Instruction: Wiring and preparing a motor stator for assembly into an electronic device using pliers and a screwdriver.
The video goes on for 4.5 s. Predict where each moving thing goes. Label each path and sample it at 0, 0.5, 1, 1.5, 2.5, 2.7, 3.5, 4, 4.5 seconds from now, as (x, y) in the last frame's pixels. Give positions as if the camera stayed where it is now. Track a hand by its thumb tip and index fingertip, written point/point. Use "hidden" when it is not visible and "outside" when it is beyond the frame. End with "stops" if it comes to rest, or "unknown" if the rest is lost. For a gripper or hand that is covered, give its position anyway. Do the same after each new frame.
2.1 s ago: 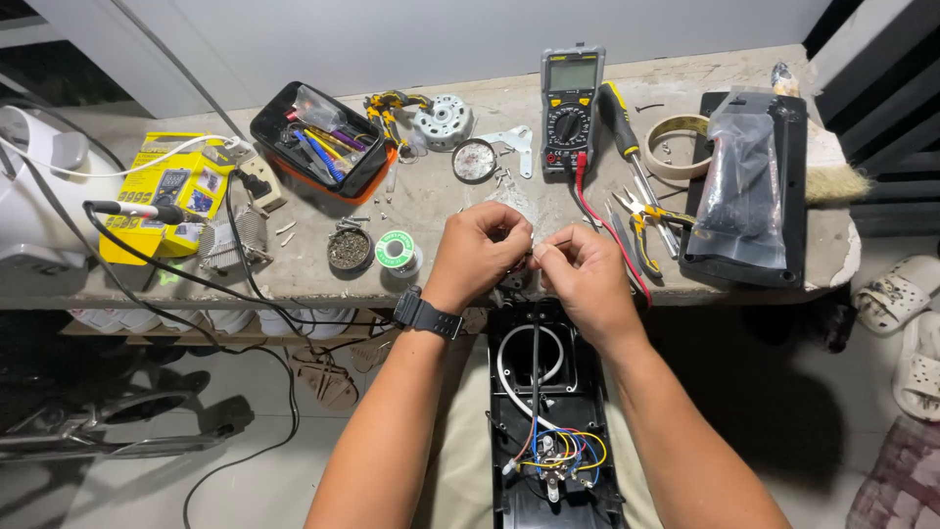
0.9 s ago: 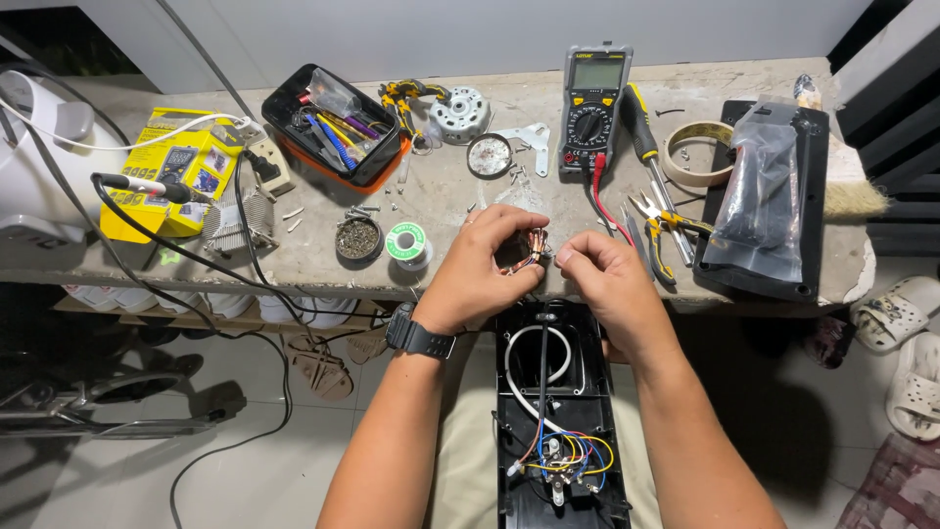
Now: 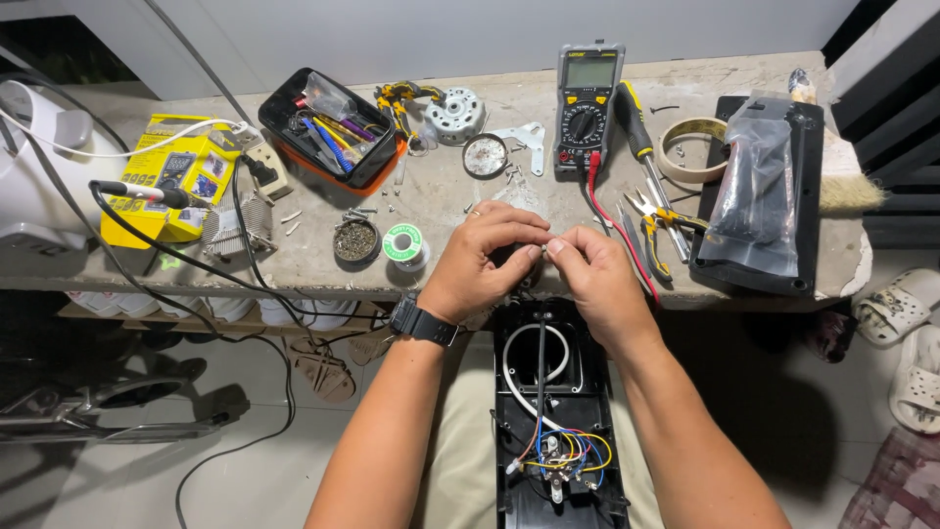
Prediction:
yellow and black cutting pliers: (394, 104) (394, 104) (394, 104) (394, 104) (394, 104) (394, 104) (373, 97) (386, 92) (668, 163)
left hand: (540, 248)/(552, 241) (536, 246)/(551, 235) (537, 250)/(548, 240) (535, 252)/(547, 249) (501, 292)/(504, 267) (490, 306)/(493, 299) (438, 303)/(445, 268) (439, 307)/(438, 269) (453, 302)/(442, 282)
right hand: (552, 240)/(549, 259) (553, 241)/(547, 256) (556, 249)/(545, 259) (554, 242)/(550, 256) (631, 262)/(663, 210) (621, 247)/(636, 214) (420, 101)/(399, 104) (428, 94)/(420, 88) (652, 181)/(638, 152)

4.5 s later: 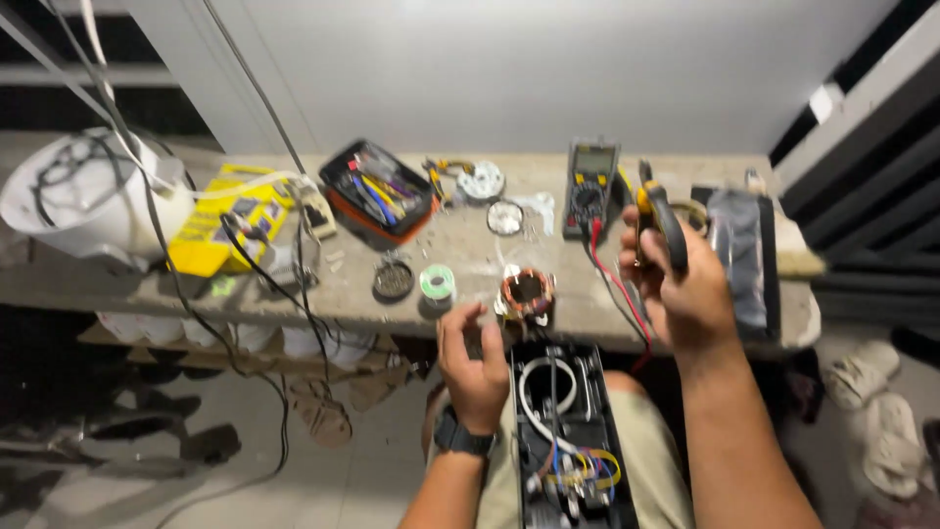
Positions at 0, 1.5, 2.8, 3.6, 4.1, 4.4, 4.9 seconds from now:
yellow and black cutting pliers: (656, 220) (574, 322) (568, 304) (580, 296) (589, 274) (583, 279) (591, 279)
left hand: (486, 321)/(477, 305) (543, 310)/(537, 288) (544, 306)/(545, 295) (542, 305)/(542, 292) (518, 300)/(517, 279) (523, 280)/(531, 268) (531, 281)/(544, 273)
right hand: (644, 234)/(632, 213) (559, 332)/(567, 321) (557, 308)/(549, 329) (574, 301)/(571, 314) (579, 291)/(597, 262) (578, 289)/(591, 269) (582, 288)/(581, 284)

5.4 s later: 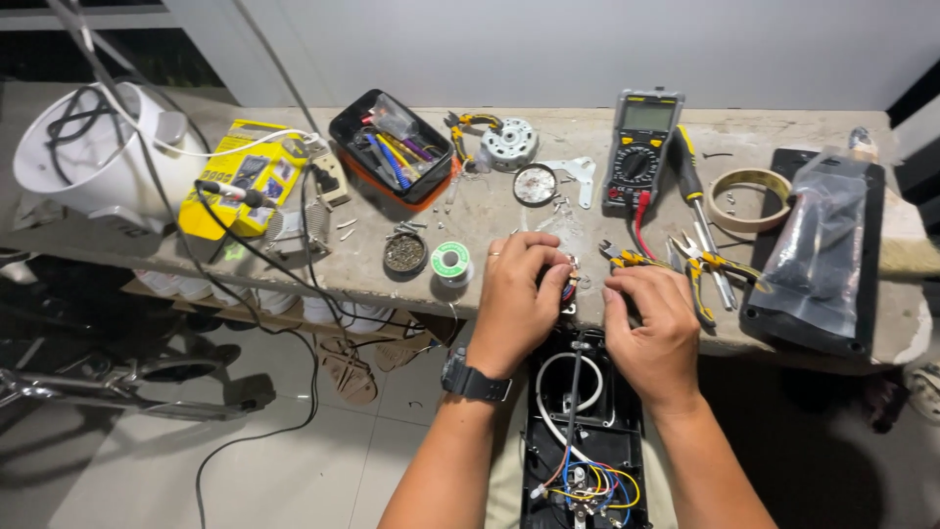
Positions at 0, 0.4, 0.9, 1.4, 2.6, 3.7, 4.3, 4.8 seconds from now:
roll of masking tape: (750, 200) (750, 200) (750, 200) (728, 182) (639, 404) (605, 472) (601, 477) (584, 445)
left hand: (568, 266)/(565, 266) (568, 267)/(562, 269) (574, 265)/(568, 252) (674, 308)/(677, 294) (639, 436)/(646, 411) (583, 400)/(620, 409) (582, 381)/(620, 417) (569, 372)/(605, 408)
right hand: (609, 285)/(607, 280) (606, 286)/(605, 283) (697, 244)/(689, 240) (746, 187)/(730, 175) (692, 426)/(677, 414) (660, 485)/(649, 455) (672, 492)/(658, 493) (640, 520)/(674, 418)

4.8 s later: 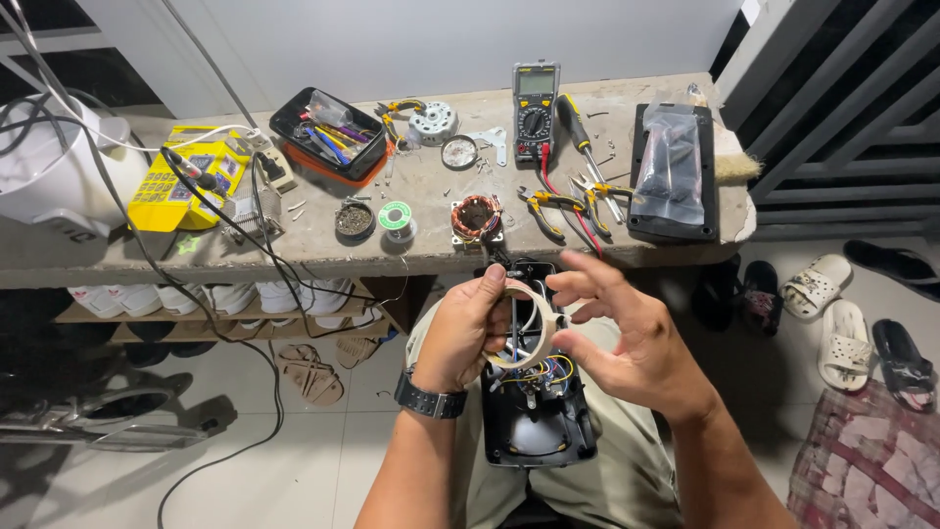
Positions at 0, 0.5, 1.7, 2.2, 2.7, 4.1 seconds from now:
copper-wound motor stator: (476, 219) (476, 219) (476, 219) (490, 219) (495, 224) (499, 226)
roll of masking tape: (520, 325) (521, 326) hidden (606, 162) stops
small piece of masking tape: hidden hidden (655, 197) (595, 215) (528, 197) (495, 200)
left hand: (498, 264)/(531, 291) (503, 264)/(534, 291) (629, 169)/(632, 155) (484, 190)/(492, 177) (478, 215)/(479, 205) (488, 208)/(491, 206)
right hand: (557, 335)/(566, 253) (564, 317)/(550, 318) (658, 198)/(671, 179) (603, 209)/(604, 200) (532, 199)/(538, 187) (499, 202)/(497, 190)

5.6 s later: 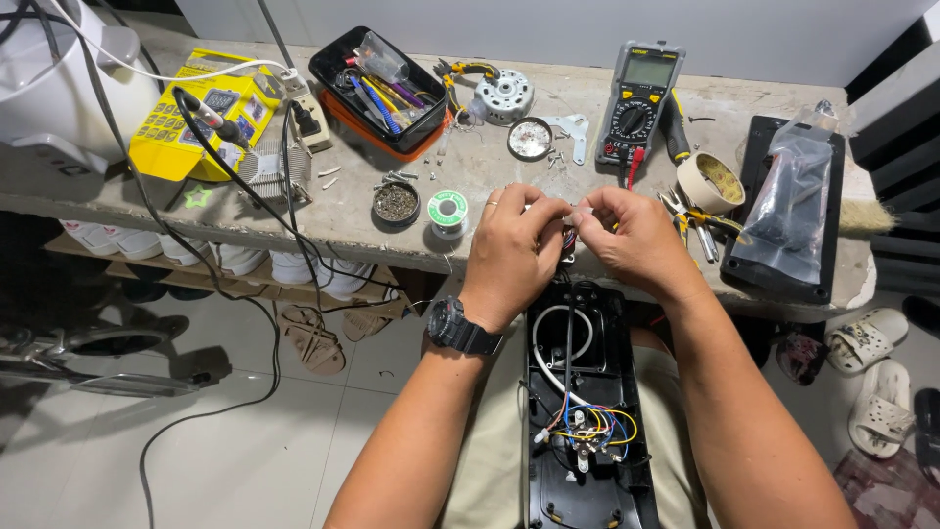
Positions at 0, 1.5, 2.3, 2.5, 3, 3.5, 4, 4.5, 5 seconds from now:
left hand: (558, 222)/(567, 214) (563, 224)/(565, 185) (566, 223)/(561, 181) (566, 222)/(562, 178) (562, 227)/(562, 177) (569, 225)/(568, 209) (567, 221)/(568, 217) stops
right hand: (580, 216)/(578, 217) (579, 218)/(579, 218) (587, 217)/(589, 194) (580, 218)/(569, 213) (582, 215)/(576, 211) (583, 214)/(573, 211) (594, 219)/(587, 203) (596, 219)/(589, 209) (575, 201)/(568, 197)

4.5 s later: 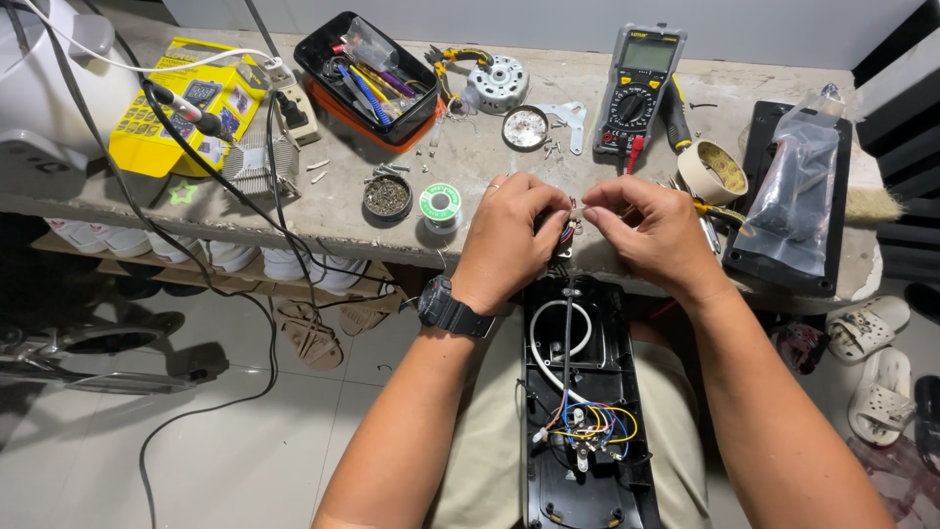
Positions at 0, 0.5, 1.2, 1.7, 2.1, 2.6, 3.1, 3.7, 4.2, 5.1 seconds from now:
left hand: (566, 214)/(568, 208) (564, 208)/(563, 214) (562, 210)/(561, 207) (559, 210)/(556, 210) (557, 208)/(558, 210) (554, 215)/(565, 180) (559, 204)/(559, 188) (549, 202)/(565, 196) (564, 209)/(559, 216) (561, 208)/(557, 216)
right hand: (594, 212)/(588, 202) (573, 194)/(566, 190) (577, 202)/(573, 195) (576, 210)/(572, 207) (573, 209)/(571, 207) (571, 206)/(572, 207) (568, 228)/(573, 213) (576, 214)/(575, 206) (578, 206)/(574, 204) (578, 207)/(584, 201)

